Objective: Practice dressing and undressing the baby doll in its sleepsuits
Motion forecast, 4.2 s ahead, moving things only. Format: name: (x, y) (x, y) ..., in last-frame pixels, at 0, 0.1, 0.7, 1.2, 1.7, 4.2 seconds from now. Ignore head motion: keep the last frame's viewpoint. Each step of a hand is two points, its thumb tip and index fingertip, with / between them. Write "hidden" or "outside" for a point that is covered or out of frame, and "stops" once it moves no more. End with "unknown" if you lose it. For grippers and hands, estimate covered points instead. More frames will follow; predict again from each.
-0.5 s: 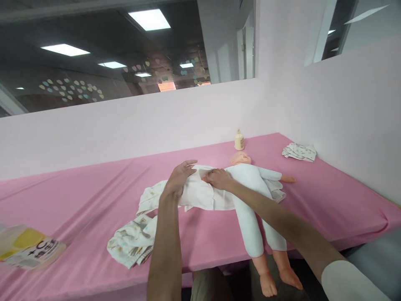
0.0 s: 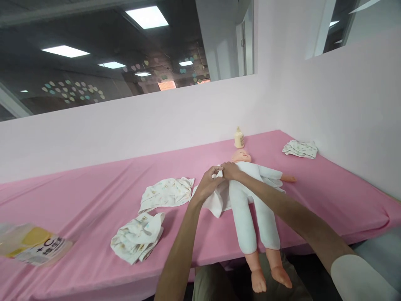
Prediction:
baby doll with white body: (249, 189) (249, 190) (245, 188) (244, 184) (239, 186) (238, 188)
printed long-sleeved baby top: (217, 197) (218, 198) (221, 180) (224, 175) (266, 182) (273, 178)
left hand: (221, 178)/(224, 169) (221, 180)/(223, 171) (225, 199)/(228, 193) (265, 175)/(269, 166) (262, 168)/(260, 162) (273, 166)/(270, 164)
right hand: (220, 173)/(221, 171) (221, 172)/(220, 170) (234, 164)/(232, 166) (280, 192)/(287, 196) (305, 168)/(307, 170) (282, 160)/(282, 158)

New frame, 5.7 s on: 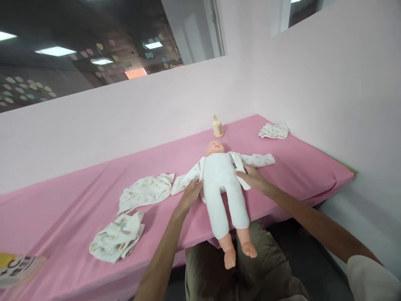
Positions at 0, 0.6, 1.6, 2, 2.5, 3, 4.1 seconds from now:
printed long-sleeved baby top: (236, 166) (220, 171) (219, 169) (219, 172) stops
left hand: (203, 181)/(202, 180) (215, 172)/(214, 171) (206, 154)/(208, 153) (210, 155)/(212, 156) (210, 156)/(212, 157) (211, 156)/(216, 154) (209, 157)/(211, 160)
right hand: (237, 172)/(236, 173) (225, 175)/(227, 172) (219, 149)/(219, 151) (214, 152)/(215, 154) (214, 153)/(213, 156) (216, 156)/(209, 157) (216, 159)/(210, 160)

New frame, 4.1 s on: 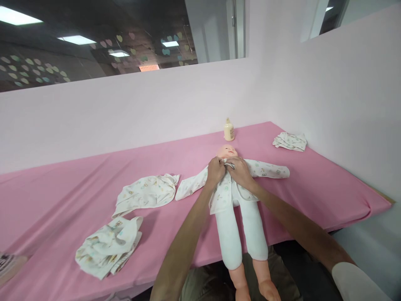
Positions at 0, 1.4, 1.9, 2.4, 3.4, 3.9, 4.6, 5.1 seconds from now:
left hand: (221, 161)/(224, 165) (224, 162)/(223, 157) (224, 164)/(222, 160) (225, 170)/(228, 173) (227, 166)/(228, 168) (226, 167)/(229, 170) (226, 169)/(227, 175) (227, 165)/(226, 173)
right hand: (229, 165)/(223, 165) (231, 164)/(224, 161) (230, 168)/(228, 164) (239, 165)/(240, 168) (234, 164)/(228, 166) (234, 164)/(227, 166) (233, 170)/(226, 167) (233, 173)/(224, 169)

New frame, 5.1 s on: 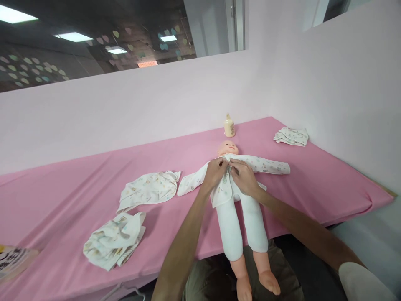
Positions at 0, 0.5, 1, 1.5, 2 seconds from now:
left hand: (227, 161)/(226, 169) (226, 161)/(225, 167) (228, 184)/(229, 183) (226, 177)/(229, 181) (231, 177)/(233, 181)
right hand: (234, 169)/(225, 165) (233, 167)/(227, 162) (242, 178)/(239, 175) (243, 177)/(239, 178) (240, 176)/(234, 174)

